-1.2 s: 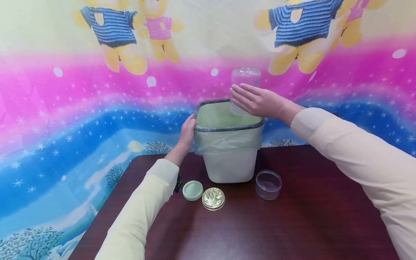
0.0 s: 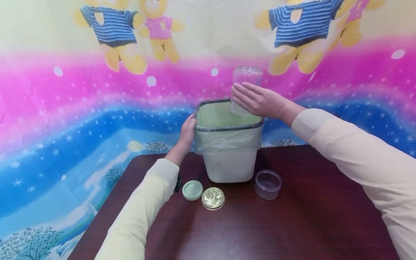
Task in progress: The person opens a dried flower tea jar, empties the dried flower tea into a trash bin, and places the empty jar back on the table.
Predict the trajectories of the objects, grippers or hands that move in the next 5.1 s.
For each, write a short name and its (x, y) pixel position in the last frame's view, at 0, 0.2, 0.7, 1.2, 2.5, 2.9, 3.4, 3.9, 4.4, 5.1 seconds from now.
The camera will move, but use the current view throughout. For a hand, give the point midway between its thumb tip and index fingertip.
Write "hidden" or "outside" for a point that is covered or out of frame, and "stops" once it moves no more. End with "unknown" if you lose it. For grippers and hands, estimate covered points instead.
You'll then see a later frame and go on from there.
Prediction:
clear plastic jar: (246, 91) (247, 90) (254, 86) (259, 90) (285, 111) (287, 126) (279, 144) (267, 161) (252, 182) (245, 195)
right hand: (239, 95) (241, 92) (248, 85) (260, 85) (285, 110) (289, 126) (280, 144) (266, 162) (254, 183) (248, 196)

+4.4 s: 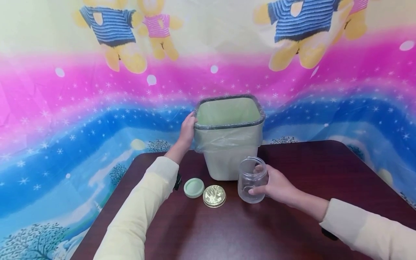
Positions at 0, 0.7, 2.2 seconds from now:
clear plastic jar: (252, 180) (245, 193) (244, 196)
right hand: (254, 181) (248, 194) (247, 197)

